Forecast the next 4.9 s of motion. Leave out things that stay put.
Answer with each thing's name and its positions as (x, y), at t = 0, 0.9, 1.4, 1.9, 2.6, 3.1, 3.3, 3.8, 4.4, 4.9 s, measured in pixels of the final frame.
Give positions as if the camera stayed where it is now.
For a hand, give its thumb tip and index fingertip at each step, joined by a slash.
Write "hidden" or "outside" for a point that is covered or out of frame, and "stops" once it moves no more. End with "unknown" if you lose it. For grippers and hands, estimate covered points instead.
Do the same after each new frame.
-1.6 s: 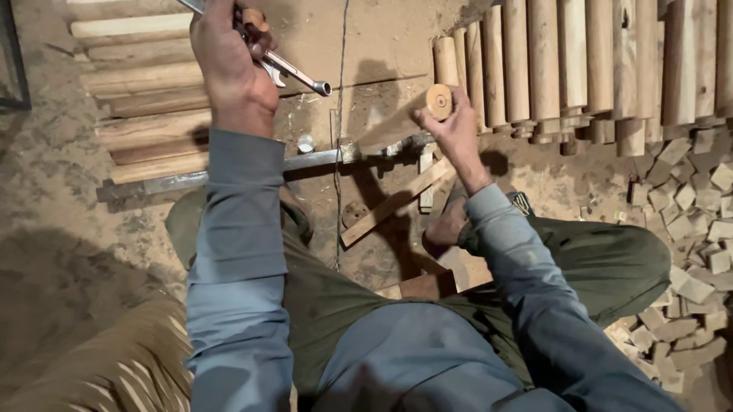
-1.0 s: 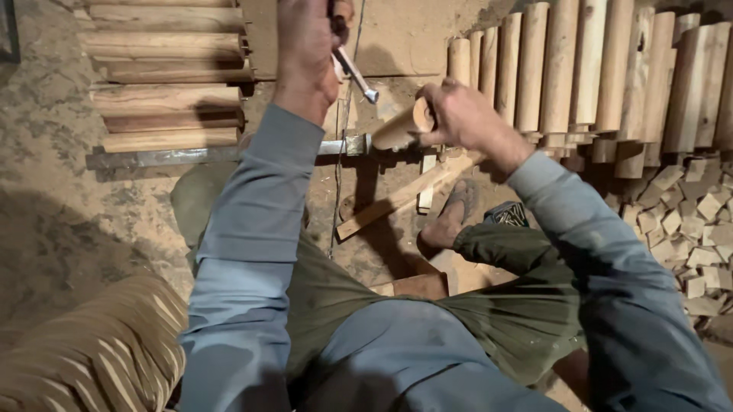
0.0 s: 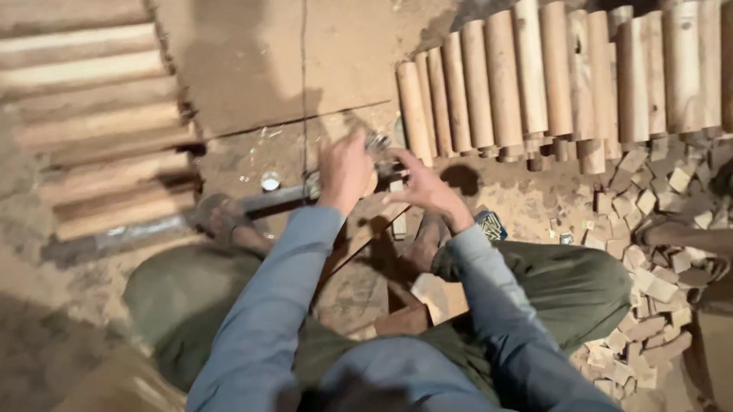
bunch of steel wrenches: (369, 149) (363, 143) (362, 146) (365, 145) (363, 143) (366, 141) (356, 142) (355, 136) (340, 182) (347, 271)
wooden cylinder with drilled end: (369, 183) hidden hidden hidden hidden (369, 175) (360, 170) (356, 170) (366, 169) (366, 169)
thin metal clamp handle: hidden (410, 127) (415, 162) (415, 140) (416, 133) (436, 161) (432, 170) (428, 177) (452, 195) (452, 195)
left hand: (361, 150)/(358, 135) (364, 140)/(365, 138) (360, 148)/(362, 139) (363, 142)/(363, 138) (362, 147)/(366, 130) (369, 140)/(369, 132) (361, 143)/(359, 133) (356, 146)/(356, 127) (364, 184)/(343, 205) (354, 247)/(359, 255)
right hand: (394, 199)/(394, 157) (406, 119)/(409, 121) (419, 182)/(422, 179) (420, 125)/(424, 131) (423, 155)/(426, 153) (426, 183)/(426, 181) (427, 181)/(424, 188) (425, 191)/(430, 195) (533, 211)/(534, 209) (475, 233)/(478, 229)

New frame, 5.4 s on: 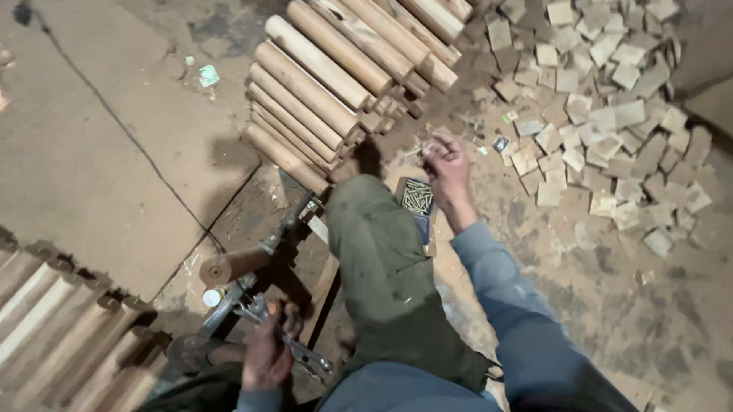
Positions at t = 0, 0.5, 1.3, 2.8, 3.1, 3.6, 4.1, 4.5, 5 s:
bunch of steel wrenches: (286, 341) (260, 349) (258, 348) (260, 325) (255, 319) (268, 338) (268, 339) (269, 339) (263, 345)
brass threaded screw: (428, 153) (246, 321) (250, 323) hidden hidden (263, 327) (268, 319) (269, 317) (264, 323)
left hand: (275, 303)/(280, 305) (233, 324)/(246, 309) (235, 320)/(251, 318) (244, 303)/(267, 293) (245, 302)/(265, 294) (240, 315)/(252, 309) (243, 318)/(249, 302) (251, 313)/(250, 304) (248, 316)/(245, 307)
right hand: (428, 153)/(434, 141) (250, 331)/(246, 328) (270, 323)/(256, 327) (280, 381)/(273, 376) (276, 384)/(269, 378) (268, 333)/(258, 329) (274, 331)/(267, 325) (274, 327)/(267, 321) (269, 331)/(251, 330)

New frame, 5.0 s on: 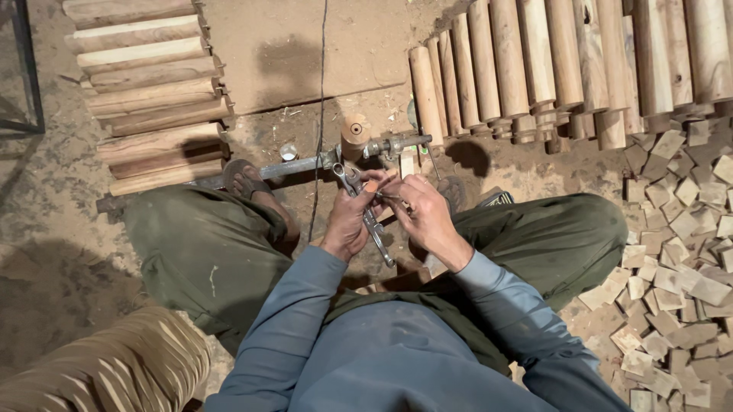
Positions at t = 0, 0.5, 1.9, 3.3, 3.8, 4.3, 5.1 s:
left hand: (376, 182)/(377, 174) (374, 183)/(373, 175) (376, 183)/(379, 185) (384, 188)/(381, 185) (369, 180)/(369, 187) (369, 180)/(364, 186) (374, 184)/(370, 184)
right hand: (392, 205)/(387, 192) (387, 197)/(390, 192) (394, 190)/(394, 202) (396, 195)/(393, 206) (396, 201)/(389, 185) (397, 209)/(396, 195) (394, 200)/(404, 200)

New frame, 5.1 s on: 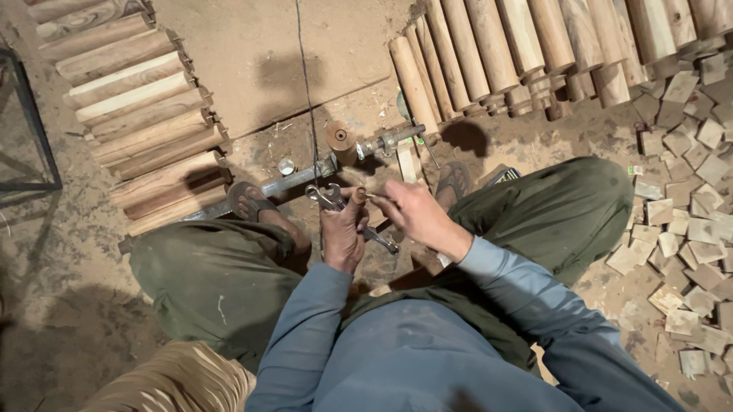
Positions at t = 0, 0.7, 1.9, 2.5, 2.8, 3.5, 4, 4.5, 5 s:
bunch of steel wrenches: (353, 220) (348, 212) (348, 205) (354, 214) (355, 215) (351, 216) (349, 213) (324, 214) (168, 198)
brass threaded screw: (371, 195) (379, 198) (387, 193) (382, 202) (389, 190) (380, 191) (385, 205) (399, 197) (440, 151)
left hand: (360, 192)/(358, 192) (376, 201)/(372, 194) (373, 202)/(373, 187) (388, 207)/(376, 196) (390, 207)/(377, 200) (380, 206)/(372, 184) (382, 210)/(375, 205) (359, 207)/(353, 200) (110, 163)/(136, 171)
right hand: (382, 204)/(392, 203) (385, 192)/(383, 210) (396, 183)/(398, 205) (390, 196)/(387, 210) (398, 185)/(397, 197) (387, 189)/(392, 203) (389, 202)/(388, 203) (410, 193)/(406, 206) (439, 162)/(431, 151)

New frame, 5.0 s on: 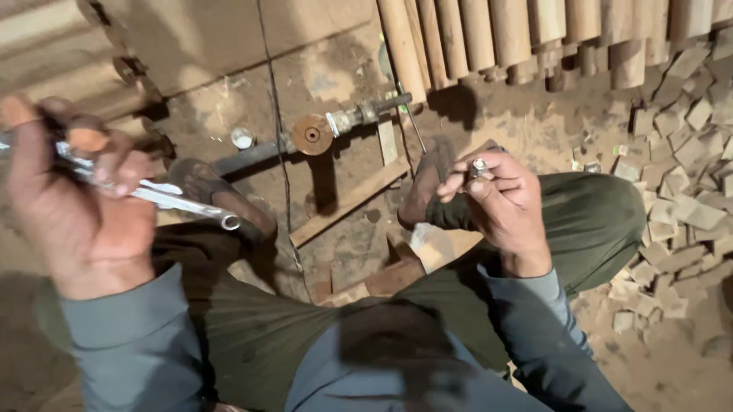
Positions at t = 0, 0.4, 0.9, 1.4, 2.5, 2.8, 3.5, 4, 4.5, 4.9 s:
bunch of steel wrenches: (114, 183) (72, 228) outside (34, 256) outside outside outside outside (95, 203) (140, 182)
brass threaded screw: (479, 169) (405, 207) (282, 115) hidden hidden hidden (281, 111) (270, 118) (382, 139) (382, 148)
left hand: (17, 124)/(63, 140) outside/(11, 219) outside outside/(20, 256) (25, 234)/(52, 224) outside/(62, 213) outside/(21, 193) outside/(19, 185) (26, 165)/(95, 149) (76, 133)/(135, 128)
right hand: (476, 183)/(466, 166) (398, 207)/(395, 197) (291, 114)/(281, 109) (283, 123)/(278, 117) (282, 118)/(277, 114) (285, 122)/(285, 117) (289, 109)/(289, 105) (283, 122)/(281, 115) (401, 144)/(398, 135) (392, 151)/(392, 147)

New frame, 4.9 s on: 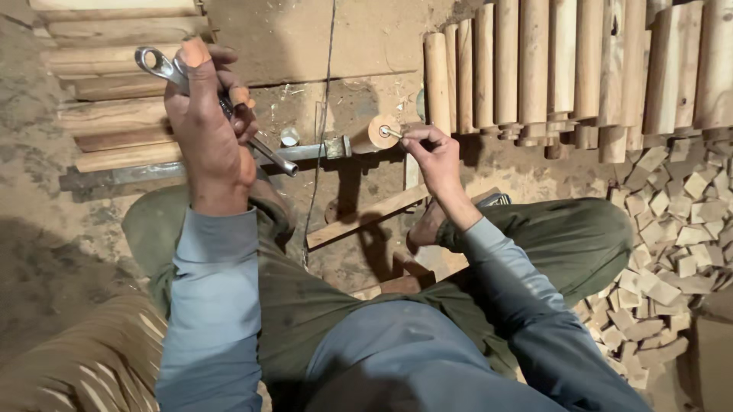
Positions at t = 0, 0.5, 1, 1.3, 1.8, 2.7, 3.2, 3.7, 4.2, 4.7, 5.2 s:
bunch of steel wrenches: (220, 105) (222, 103) (246, 94) (333, 109) (349, 118) (352, 109) (365, 104) (355, 104) (365, 111) (348, 167) (352, 168)
long flat wooden plank: (369, 216) (369, 216) (369, 216) (369, 216) (369, 216) (361, 215) (464, 248) (418, 98) (461, 101) (611, 175) (582, 138)
brass threaded screw: (396, 135) (394, 132) (384, 135) (373, 127) (373, 122) (373, 113) (376, 111) (379, 109) (389, 113) (375, 114) (375, 114)
left hand: (189, 47)/(224, 60) (214, 52)/(237, 65) (276, 61)/(278, 91) (343, 116)/(344, 109) (371, 131)/(362, 113) (379, 116)/(373, 102) (383, 116)/(386, 110) (382, 113)/(376, 103) (389, 122)/(384, 103) (347, 129)/(349, 131) (349, 128)/(353, 138)
right hand: (405, 139)/(405, 135) (404, 159)/(397, 144) (402, 157)/(389, 145) (386, 132)/(381, 127) (358, 128)/(368, 116) (382, 202)/(383, 199) (513, 297)/(494, 254) (441, 203)/(474, 154) (450, 209)/(498, 180) (438, 186)/(477, 147) (458, 209)/(521, 191)

